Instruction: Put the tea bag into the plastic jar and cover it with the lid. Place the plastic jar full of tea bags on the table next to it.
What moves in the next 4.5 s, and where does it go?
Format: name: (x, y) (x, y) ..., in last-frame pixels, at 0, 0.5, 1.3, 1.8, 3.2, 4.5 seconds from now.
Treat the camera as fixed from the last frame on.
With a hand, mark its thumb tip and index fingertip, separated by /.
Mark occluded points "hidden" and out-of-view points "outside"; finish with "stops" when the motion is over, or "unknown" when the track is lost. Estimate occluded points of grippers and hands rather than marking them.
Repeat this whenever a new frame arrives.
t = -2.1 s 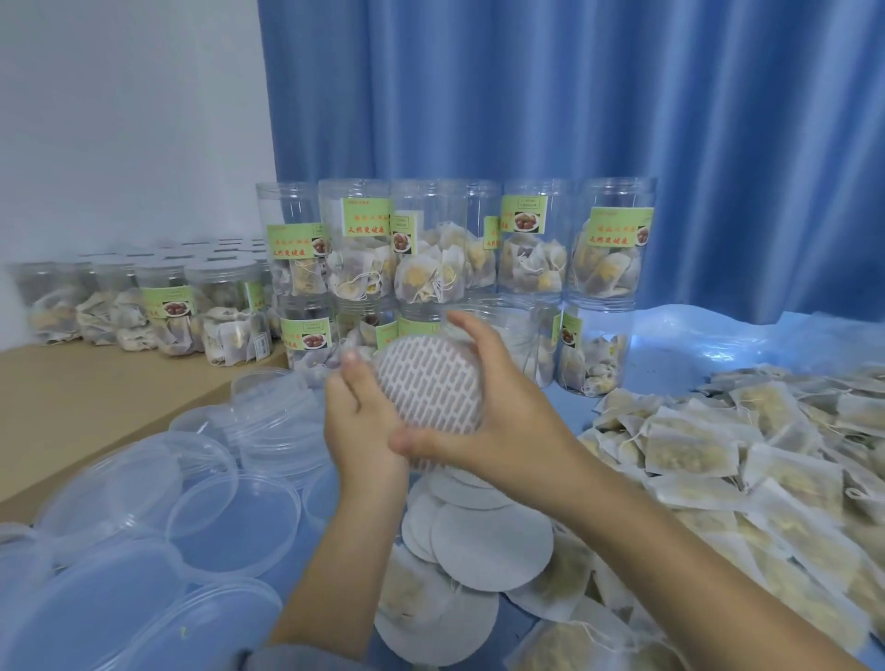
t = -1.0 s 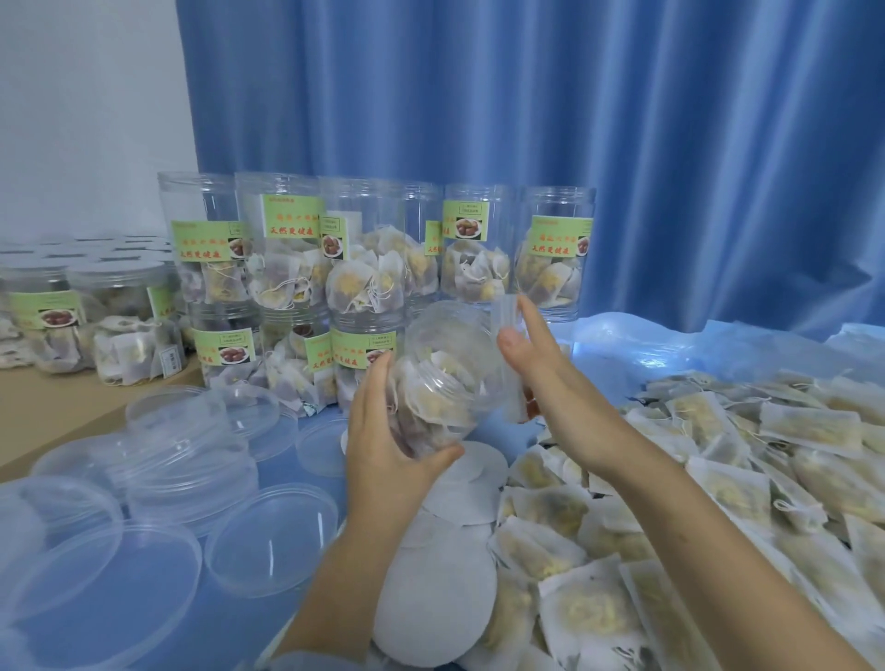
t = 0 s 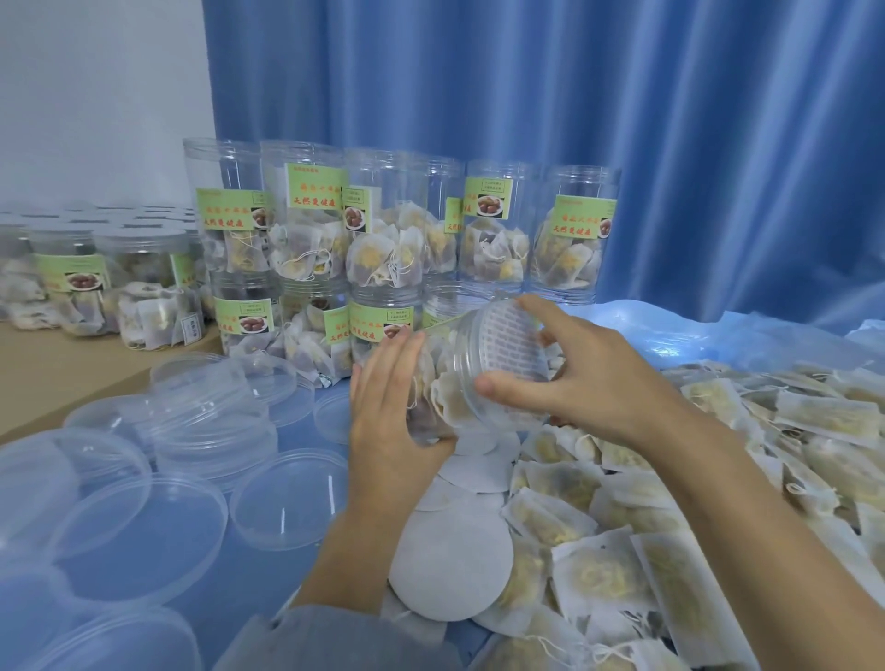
clear plastic jar of tea bags: (456, 376) (457, 379) (436, 388) (434, 386) outside outside
clear lid with printed liner: (506, 362) (514, 373) (493, 380) (491, 377) outside outside
left hand: (457, 419)/(413, 330) (450, 429)/(437, 335) (453, 408)/(410, 334) (456, 410)/(406, 335) outside outside
right hand: (482, 404)/(496, 292) (488, 413)/(498, 306) (515, 446)/(442, 327) (482, 456)/(462, 302) outside outside

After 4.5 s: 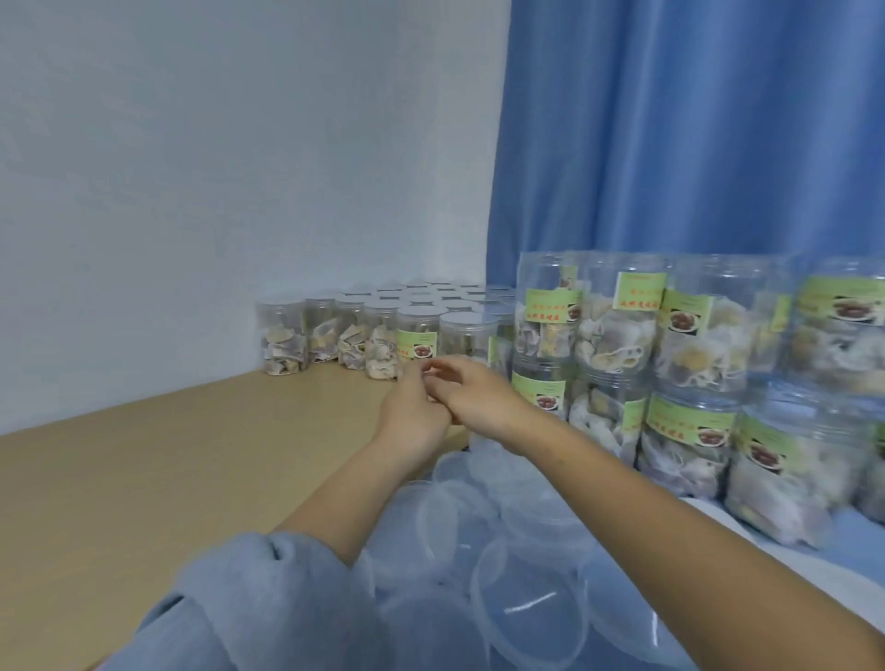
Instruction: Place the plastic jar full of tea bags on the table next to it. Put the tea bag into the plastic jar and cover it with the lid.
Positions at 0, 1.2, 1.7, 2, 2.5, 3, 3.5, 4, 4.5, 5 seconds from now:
clear round plastic lid: (663, 519) (663, 519) (663, 519) (663, 519) (663, 519) (663, 519) (661, 508) (696, 464) (753, 450) (774, 453)
round white seal liner: hidden (691, 521) (691, 521) (691, 521) (691, 521) (691, 521) (707, 500) (726, 476) (744, 448) (765, 451)
left hand: (441, 403)/(442, 362) (852, 551)/(856, 538) (815, 532)/(835, 517) (809, 533)/(834, 521) (763, 525)/(781, 507) (699, 528)/(655, 512) (699, 511)/(631, 506) (689, 487)/(628, 461) (746, 477)/(695, 436) (767, 474)/(719, 433)
right hand: (422, 376)/(410, 365) outside outside outside outside (710, 488)/(715, 486) (711, 535)/(707, 540) (722, 475)/(730, 489) (810, 429)/(745, 420) (767, 459)/(769, 398)

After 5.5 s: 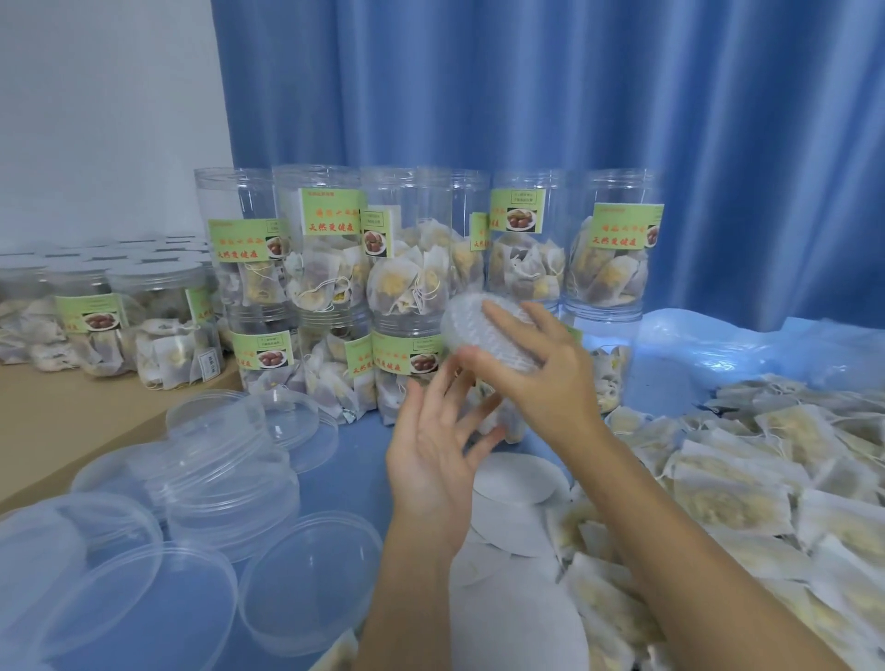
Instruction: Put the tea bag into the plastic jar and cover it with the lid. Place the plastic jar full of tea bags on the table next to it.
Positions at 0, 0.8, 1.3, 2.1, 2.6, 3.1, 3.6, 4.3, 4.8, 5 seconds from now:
clear plastic jar with green label: (498, 404) (501, 382) (460, 376) (467, 392) (463, 394) (495, 385) (463, 328) (6, 387) outside outside
clear round plastic lid: (491, 335) (523, 326) (534, 341) (550, 378) (541, 378) (530, 321) (491, 266) (10, 272) outside outside
round white seal liner: (491, 335) (522, 323) (539, 340) (544, 363) (547, 376) (533, 319) (494, 263) (9, 266) outside outside
left hand: (415, 375)/(465, 352) (434, 392)/(436, 389) (422, 387)/(388, 375) (436, 400)/(391, 371) (429, 400)/(394, 378) (448, 379)/(456, 379) (548, 366)/(446, 248) outside outside outside
right hand: (461, 354)/(477, 300) (478, 359)/(506, 295) (538, 349)/(530, 289) (547, 352)/(543, 346) (528, 426)/(526, 308) (525, 402)/(547, 300) (508, 315)/(542, 236) outside outside outside

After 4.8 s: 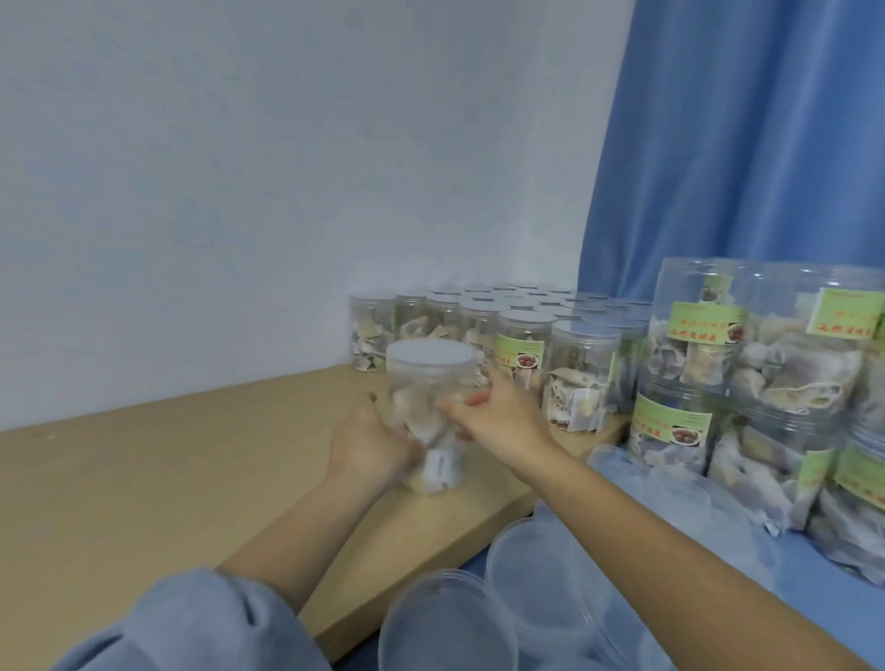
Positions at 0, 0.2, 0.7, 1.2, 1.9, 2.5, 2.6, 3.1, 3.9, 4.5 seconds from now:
clear plastic jar with green label: (429, 418) (404, 348) (404, 348) (404, 348) hidden hidden hidden hidden hidden hidden
clear round plastic lid: (433, 356) (403, 308) (403, 308) (403, 308) hidden hidden hidden hidden hidden hidden
round white seal liner: (433, 353) (403, 306) (403, 306) (403, 306) hidden hidden hidden hidden hidden hidden
left hand: (432, 445)/(388, 400) (410, 444)/(390, 386) (605, 439)/(633, 397) outside outside outside outside outside outside outside
right hand: (428, 403)/(463, 367) (452, 414)/(457, 369) (587, 395)/(571, 367) outside outside outside outside outside outside outside

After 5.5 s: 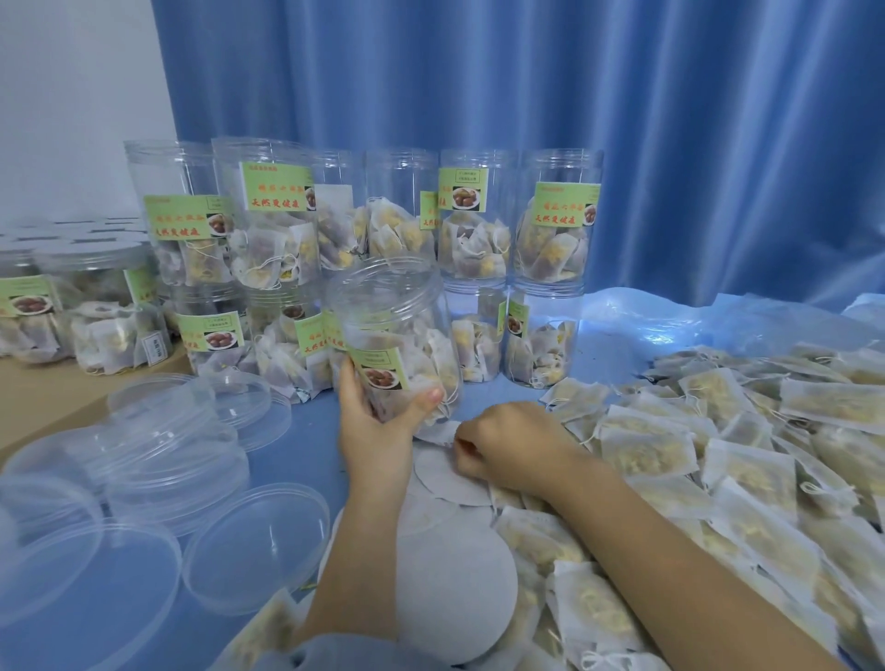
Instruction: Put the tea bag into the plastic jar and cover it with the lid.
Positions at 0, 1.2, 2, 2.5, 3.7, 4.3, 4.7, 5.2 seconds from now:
clear plastic jar with green label: (398, 346) (441, 428) (441, 428) (441, 428) (423, 381) (414, 349) (402, 356) (429, 353)
clear round plastic lid: (257, 548) (255, 536) (376, 384) (406, 384) (440, 312) (481, 313) (472, 328) (456, 284)
round white seal liner: (442, 433) (419, 376) (461, 325) (410, 383) (447, 311) (488, 311) (479, 325) (459, 279)
left hand: (442, 391)/(363, 344) (348, 469)/(315, 453) (278, 360)/(345, 374) (348, 340)/(371, 338) (396, 387)/(394, 383) (353, 351)/(363, 339) (340, 362)/(335, 345) (350, 349)/(397, 357)
right hand: (457, 434)/(471, 438) (461, 364)/(445, 347) (492, 328)/(491, 302) (445, 347)/(420, 360) (395, 342)/(408, 296) (441, 359)/(454, 261) (436, 395)/(447, 254) (420, 379)/(496, 250)

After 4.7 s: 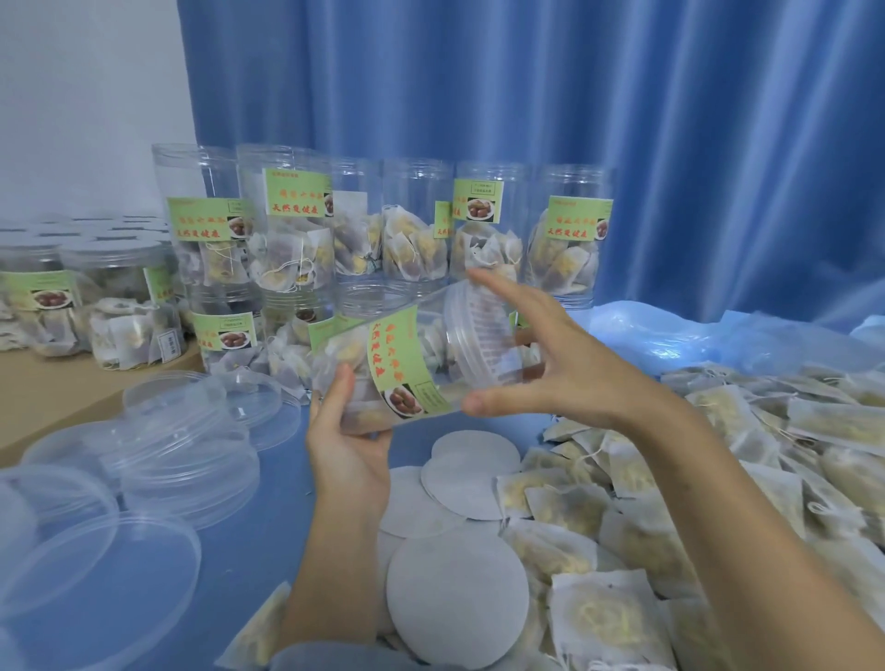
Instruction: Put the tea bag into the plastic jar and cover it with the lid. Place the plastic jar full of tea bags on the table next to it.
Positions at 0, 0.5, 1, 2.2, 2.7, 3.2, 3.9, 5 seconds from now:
clear plastic jar with green label: (418, 362) (442, 360) (462, 311) outside outside outside hidden hidden
clear plastic jar with green label: (365, 300) (365, 300) (365, 300) (365, 300) (365, 300) (365, 300) (365, 300) (450, 386)
clear round plastic lid: (485, 338) (469, 294) (495, 252) outside outside outside hidden hidden
round white seal liner: (491, 335) (472, 288) (499, 246) outside outside outside hidden hidden
left hand: (356, 366)/(349, 349) (365, 354)/(410, 363) (512, 335)/(457, 232) outside outside (303, 326)/(310, 295) (381, 369)/(385, 368) (470, 411)/(402, 360)
right hand: (453, 403)/(466, 265) (437, 386)/(511, 262) (461, 299)/(525, 232) outside outside (282, 290)/(281, 286) (416, 353)/(417, 325) (482, 396)/(497, 379)

